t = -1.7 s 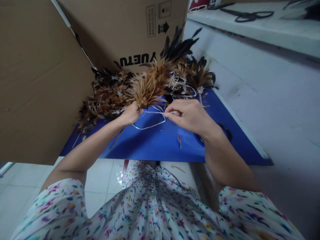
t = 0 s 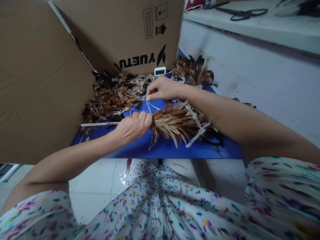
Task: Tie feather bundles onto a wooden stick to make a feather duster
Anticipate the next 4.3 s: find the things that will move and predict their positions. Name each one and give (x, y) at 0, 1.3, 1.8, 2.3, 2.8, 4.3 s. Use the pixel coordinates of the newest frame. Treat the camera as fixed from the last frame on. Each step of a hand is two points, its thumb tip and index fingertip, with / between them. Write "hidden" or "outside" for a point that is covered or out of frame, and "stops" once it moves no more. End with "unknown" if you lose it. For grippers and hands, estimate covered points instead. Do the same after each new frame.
feather duster on wooden stick: (170, 123) (137, 82) (138, 85) (144, 92) (151, 96) (139, 93)
white binding string: (150, 107) (150, 124) (137, 128) (138, 127) (137, 127) (151, 124)
left hand: (144, 121)/(145, 119) (132, 117)/(126, 120) (135, 115)/(131, 118) (137, 115)/(137, 113) (136, 117)/(136, 116) (126, 131)/(120, 134)
right hand: (147, 100)/(148, 100) (154, 110)/(151, 107) (134, 117)/(138, 122) (140, 117)/(141, 122) (143, 114)/(144, 119) (162, 100)/(162, 100)

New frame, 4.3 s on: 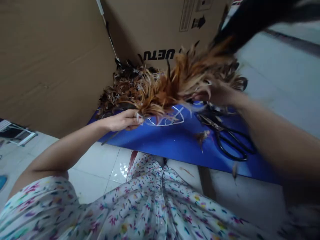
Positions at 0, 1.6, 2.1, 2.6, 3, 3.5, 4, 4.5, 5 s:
feather duster on wooden stick: (167, 87) (168, 85) (173, 85) (176, 91) (176, 95) (175, 98) stops
white binding string: (167, 121) (160, 121) (163, 121) (167, 122) stops
left hand: (146, 124)/(137, 125) (166, 109)/(159, 110) (170, 108)/(164, 108) (169, 111)/(166, 112) (166, 113)/(165, 116) (165, 115)/(161, 110) (166, 117)/(163, 113) (163, 117)/(163, 115) (164, 115)/(163, 117)
right hand: (188, 98)/(186, 99) (164, 111)/(160, 112) (169, 105)/(165, 109) (165, 108)/(166, 110) (163, 111)/(166, 111) (165, 112)/(168, 113) (167, 112)/(168, 116) (164, 117)/(166, 118) (164, 116)/(167, 117)

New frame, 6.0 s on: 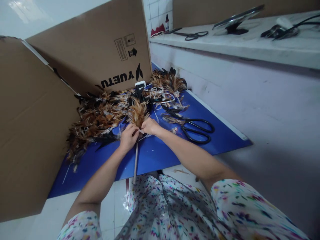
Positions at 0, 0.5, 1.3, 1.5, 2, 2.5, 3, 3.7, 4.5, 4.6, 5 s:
right hand: (140, 132)/(141, 132) (141, 135)/(142, 134) (142, 134)/(143, 137) (141, 133)/(141, 135) (140, 133)/(141, 132) (140, 125)/(140, 131) (140, 128)/(139, 132) (142, 132)/(141, 136) (138, 132)/(139, 137) (136, 130)/(139, 133) (139, 131)/(138, 130)

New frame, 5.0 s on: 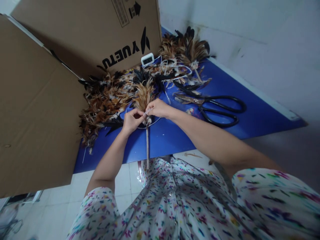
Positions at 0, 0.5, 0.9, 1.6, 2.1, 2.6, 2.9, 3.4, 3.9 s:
white binding string: (152, 123) (153, 123) (151, 123) (147, 124) (146, 125) (145, 126) (148, 124) stops
left hand: (147, 116)/(143, 116) (146, 117)/(147, 118) (143, 119)/(145, 119) (140, 120)/(143, 120) (139, 120)/(140, 120) (139, 120)/(138, 119) (140, 120)/(141, 119) stops
right hand: (147, 114)/(146, 114) (148, 114)/(145, 113) (148, 116)/(141, 115) (144, 113)/(140, 115) (143, 113)/(139, 111) (143, 112)/(139, 112) (145, 111)/(141, 113) (145, 113)/(141, 114) (146, 111)/(142, 111)

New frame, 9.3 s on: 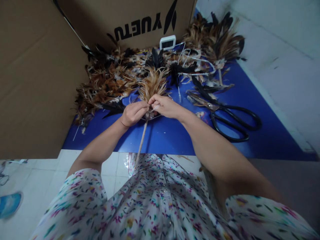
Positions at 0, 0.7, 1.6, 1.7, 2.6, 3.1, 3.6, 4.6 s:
feather duster on wooden stick: (153, 86) (152, 87) (148, 87) (148, 88) (148, 89) (149, 90) (150, 92) (152, 93)
white binding string: (153, 117) (151, 117) (152, 112) (151, 110) (152, 109) (152, 108) (151, 110) (154, 113)
left hand: (146, 112)/(149, 111) (148, 109)/(148, 110) (148, 106)/(147, 108) (148, 107)/(147, 108) (148, 107)/(148, 109) (151, 109)/(147, 109) (147, 110)/(144, 108) (152, 108)/(148, 108)
right hand: (153, 107)/(149, 106) (151, 105)/(149, 104) (153, 104)/(152, 103) (154, 103)/(153, 100) (152, 103)/(153, 105) (154, 107)/(155, 108) (154, 112)/(157, 113) (159, 114)/(158, 115)

